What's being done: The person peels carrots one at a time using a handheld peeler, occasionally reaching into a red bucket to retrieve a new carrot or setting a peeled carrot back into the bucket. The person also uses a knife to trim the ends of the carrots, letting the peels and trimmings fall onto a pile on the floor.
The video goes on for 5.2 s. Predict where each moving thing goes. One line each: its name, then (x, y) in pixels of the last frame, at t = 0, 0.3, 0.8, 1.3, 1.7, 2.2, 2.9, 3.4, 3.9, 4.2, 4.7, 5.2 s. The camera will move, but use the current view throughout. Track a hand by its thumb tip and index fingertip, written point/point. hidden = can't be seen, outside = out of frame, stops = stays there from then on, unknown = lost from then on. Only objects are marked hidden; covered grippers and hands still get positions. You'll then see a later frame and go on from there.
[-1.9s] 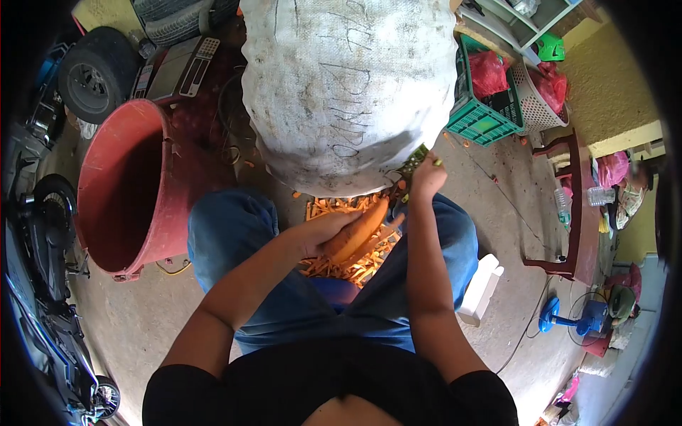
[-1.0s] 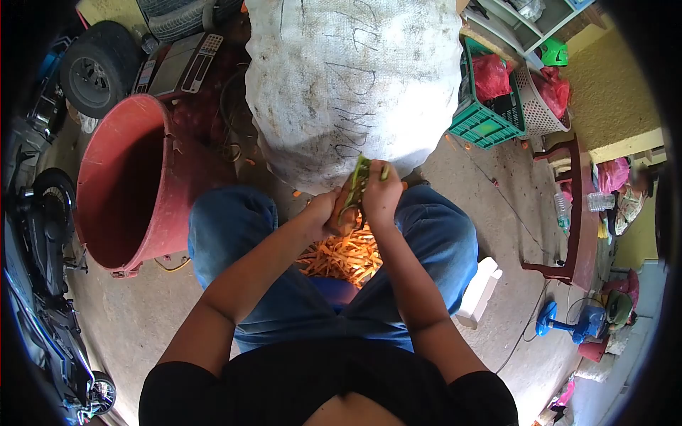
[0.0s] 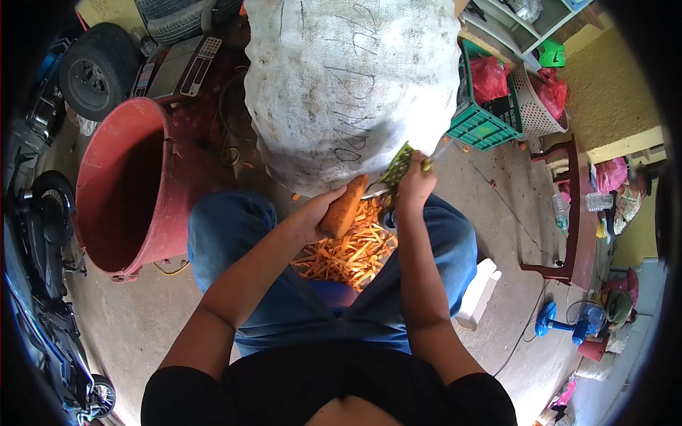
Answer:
orange carrot: (343, 209) (343, 213) (340, 209) (343, 213) (352, 226) (343, 215) (353, 221) (343, 217) (340, 207) (358, 226) (346, 215) (344, 208)
green peeler with grater holes: (393, 171) (350, 197) (353, 192) (395, 170) (408, 168) (359, 185) (384, 172) (350, 193) (353, 191) (399, 164) (353, 191) (368, 184)
small green-handled knife: (434, 157) (383, 169) (394, 164) (432, 159) (438, 161) (392, 172) (416, 164) (380, 172) (390, 171) (433, 157) (384, 172) (407, 169)
left hand: (341, 186)/(356, 198) (340, 189)/(357, 200) (338, 185)/(355, 195) (344, 194)/(358, 203) (346, 200)/(359, 213) (341, 188)/(357, 203) (345, 197)/(359, 209) (339, 188)/(356, 201) (342, 185)/(360, 196) (350, 197)/(364, 214) (341, 186)/(359, 197) (345, 186)/(362, 199)
right hand: (417, 153)/(407, 162) (379, 162)/(376, 168) (381, 161)/(377, 166) (418, 153)/(409, 161) (427, 155)/(420, 162) (387, 161)/(383, 166) (407, 155)/(402, 160) (376, 164)/(373, 170) (383, 161)/(379, 165) (420, 149)/(414, 156) (380, 159)/(377, 165) (396, 160)/(389, 166)

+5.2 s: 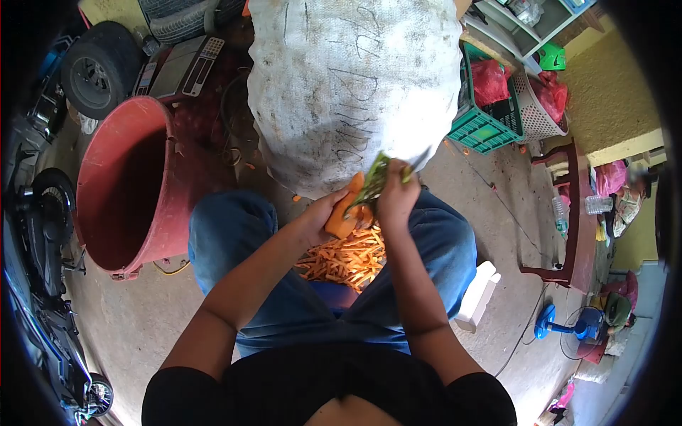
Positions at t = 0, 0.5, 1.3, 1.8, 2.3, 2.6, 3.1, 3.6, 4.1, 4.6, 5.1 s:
orange carrot: (345, 209) (357, 236) (354, 221) (341, 189) (363, 219) (354, 193) (337, 183) (337, 189) (316, 208) (140, 201) hidden
green peeler with grater holes: (370, 185) (421, 167) (421, 168) (371, 218) (352, 245) (359, 218) (354, 221) (356, 225) (354, 229) (385, 210) (432, 176)
small green-handled knife: (408, 170) (457, 159) (459, 161) (365, 186) (340, 176) (382, 165) (358, 189) (359, 191) (357, 209) (385, 181) (458, 151)
left hand: (347, 187)/(363, 201) (357, 210)/(366, 227) (354, 202)/(369, 223) (349, 205)/(342, 186) (368, 236)/(374, 210) (344, 212)/(344, 183) (334, 198)/(330, 175) (331, 205)/(336, 181) (323, 230)/(325, 202) (129, 214)/(128, 199) (211, 34)/(215, 36)
right hand: (398, 161)/(391, 168) (442, 152)/(433, 161) (444, 153)/(434, 159) (370, 192)/(377, 191) (338, 205)/(337, 187) (359, 179)/(357, 178) (355, 193)/(364, 196) (355, 195)/(359, 194) (350, 211)/(356, 210) (377, 185)/(380, 189) (439, 150)/(432, 154)

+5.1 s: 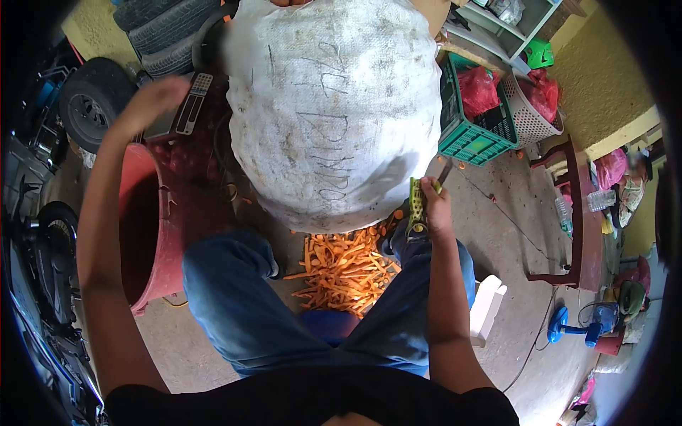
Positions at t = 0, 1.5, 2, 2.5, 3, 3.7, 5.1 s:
large orange carrot: hidden hidden hidden outside (303, 212) (331, 234) (341, 261)
green peeler with grater holes: (417, 207) (423, 190) (423, 191) (422, 190) (405, 200) (344, 231) (400, 195)
small green-handled knife: (441, 178) (449, 167) (450, 168) (447, 167) (437, 175) (384, 198) (435, 184)
left hand: (181, 92)/(187, 92) outside outside outside (297, 188)/(325, 200) (326, 221)/(346, 222) (335, 233)/(349, 245)
right hand: (422, 180)/(415, 185) (435, 167)/(429, 172) (436, 168)/(430, 172) (435, 166)/(429, 171) (419, 174)/(410, 178) (364, 200)/(358, 206) (421, 176)/(416, 183)

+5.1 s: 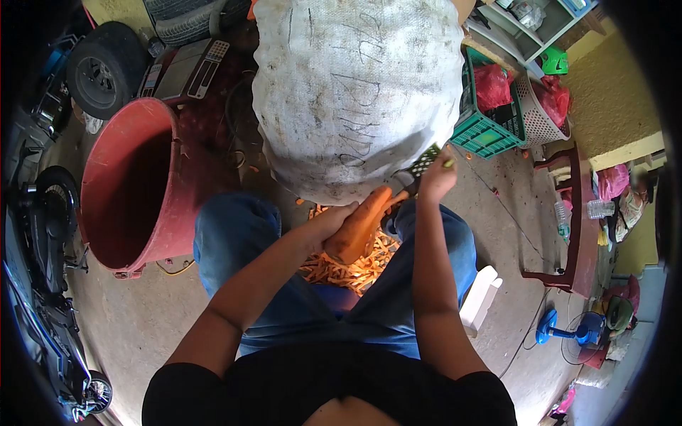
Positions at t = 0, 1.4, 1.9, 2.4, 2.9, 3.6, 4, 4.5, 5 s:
large orange carrot: (358, 226) (348, 226) (340, 217) (344, 212) (344, 218) (342, 214) (347, 212) (344, 216) (340, 208)
green peeler with grater holes: (418, 168) (415, 166) (350, 198) (383, 174) (374, 176) (349, 193) (402, 169) (352, 197) (358, 191)
small green-handled knife: (452, 161) (453, 158) (388, 167) (424, 163) (405, 167) (377, 168) (441, 157) (384, 168) (403, 164)
left hand: (355, 196)/(366, 210) (344, 195)/(356, 204) (344, 192)/(358, 201) (342, 187)/(359, 202) (344, 193)/(359, 205) (342, 188)/(356, 199) (350, 189)/(361, 205) (344, 190)/(360, 202) (345, 182)/(362, 195)
right hand: (440, 152)/(434, 158) (435, 154)/(426, 159) (370, 167)/(370, 172) (407, 156)/(399, 161) (398, 159)/(394, 165) (369, 160)/(370, 168) (423, 151)/(420, 156) (376, 164)/(377, 170) (381, 163)/(377, 167)

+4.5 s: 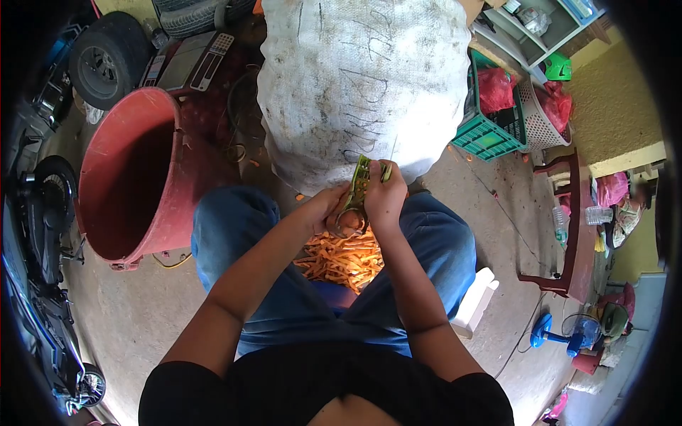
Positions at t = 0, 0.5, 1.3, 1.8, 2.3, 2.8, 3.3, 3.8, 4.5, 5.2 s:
large orange carrot: (346, 212) (343, 204) (347, 200) (360, 233) (348, 213) (344, 197) (363, 232) (347, 212) stops
green peeler with grater holes: (356, 193) (362, 188) (374, 181) (428, 164) (356, 191) (358, 189) (425, 163) (356, 192) stops
small green-handled knife: (389, 165) (408, 162) (422, 160) (463, 160) (387, 166) (392, 172) (456, 157) (387, 169) (391, 168) (386, 174)
left hand: (348, 186)/(363, 199) (349, 178)/(365, 191) (351, 179)/(366, 195) (362, 204)/(370, 220) (349, 184)/(364, 199) (343, 176)/(359, 186) (365, 207)/(371, 227) (347, 182)/(364, 192) stops
right hand: (381, 160)/(381, 167) (386, 160)/(382, 163) (400, 157)/(394, 160) (447, 149)/(442, 155) (380, 162)/(380, 165) (381, 162)/(379, 165) (446, 146)/(439, 153) (380, 161)/(377, 165) stops

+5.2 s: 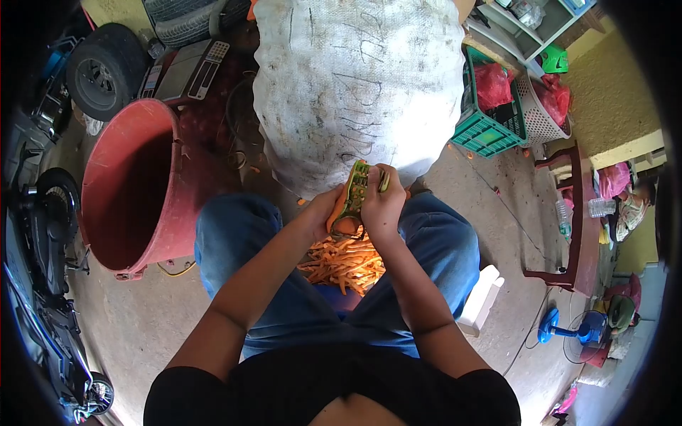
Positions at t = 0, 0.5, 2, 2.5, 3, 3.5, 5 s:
large orange carrot: (343, 212) (352, 207) (360, 225) (349, 190) (348, 216) (340, 203) (345, 201)
green peeler with grater holes: (354, 196) (392, 175) (448, 163) (369, 223) (376, 219) (352, 237) (368, 225)
small green-handled knife: (384, 177) (432, 163) (484, 159) (363, 187) (380, 192) (359, 179) (370, 192)
left hand: (345, 183)/(360, 192) (350, 189)/(367, 202) (365, 210)/(369, 212) (346, 207)/(338, 188) (345, 221)/(343, 200) (345, 202)/(341, 179) (339, 229)/(342, 199)
right hand: (376, 168)/(375, 170) (419, 153)/(410, 159) (472, 148)/(465, 151) (373, 200)/(380, 198) (376, 197)/(379, 197) (343, 191)/(328, 186) (368, 198)/(371, 189)

